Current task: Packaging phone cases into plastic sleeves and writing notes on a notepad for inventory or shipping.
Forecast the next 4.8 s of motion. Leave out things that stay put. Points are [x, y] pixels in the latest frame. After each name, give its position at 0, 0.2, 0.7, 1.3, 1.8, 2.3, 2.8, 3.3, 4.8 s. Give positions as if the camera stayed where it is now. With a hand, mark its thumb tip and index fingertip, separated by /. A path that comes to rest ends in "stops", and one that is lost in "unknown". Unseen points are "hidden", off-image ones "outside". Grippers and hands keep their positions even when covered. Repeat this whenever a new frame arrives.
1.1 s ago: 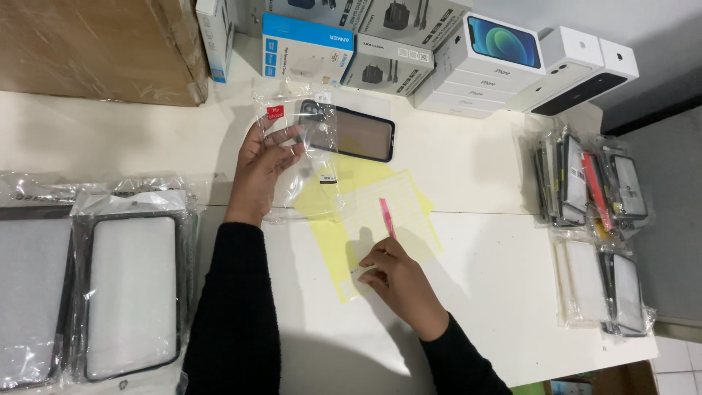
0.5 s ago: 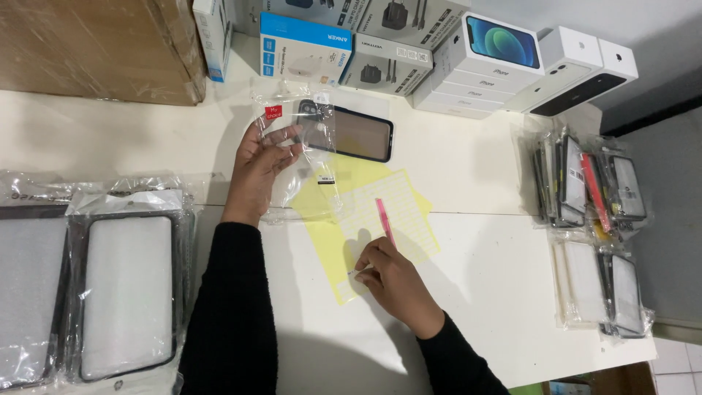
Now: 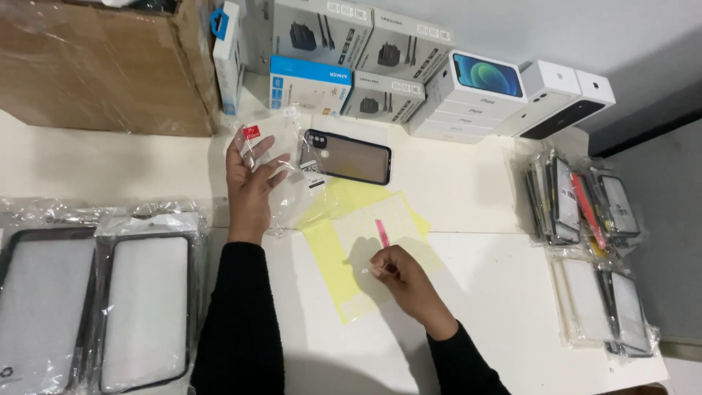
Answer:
dark-rimmed translucent phone case: [347, 157] [347, 157] [350, 160] [339, 152] [314, 174] [334, 192] [335, 192] [335, 192] [326, 178]
clear plastic sleeve with red tag: [282, 170] [280, 176] [284, 170] [296, 170] stops
small white label sticker: [367, 270] [386, 212] [371, 173] hidden hidden [339, 180] [319, 177] [317, 177] [304, 165]
left hand: [274, 163]/[248, 132] [274, 172]/[223, 130] [271, 173]/[202, 128] [300, 166]/[263, 131] [310, 175]/[306, 166] [330, 196]/[333, 164] [329, 194]/[334, 163] [328, 195]/[332, 165] [323, 182]/[319, 149]
right hand: [375, 269]/[378, 270] [387, 211]/[387, 212] [377, 174]/[380, 176] [393, 170]/[389, 174] [365, 184]/[365, 188] [347, 178]/[351, 180] [326, 174]/[331, 174] [325, 177]/[330, 178] [340, 160]/[357, 141]

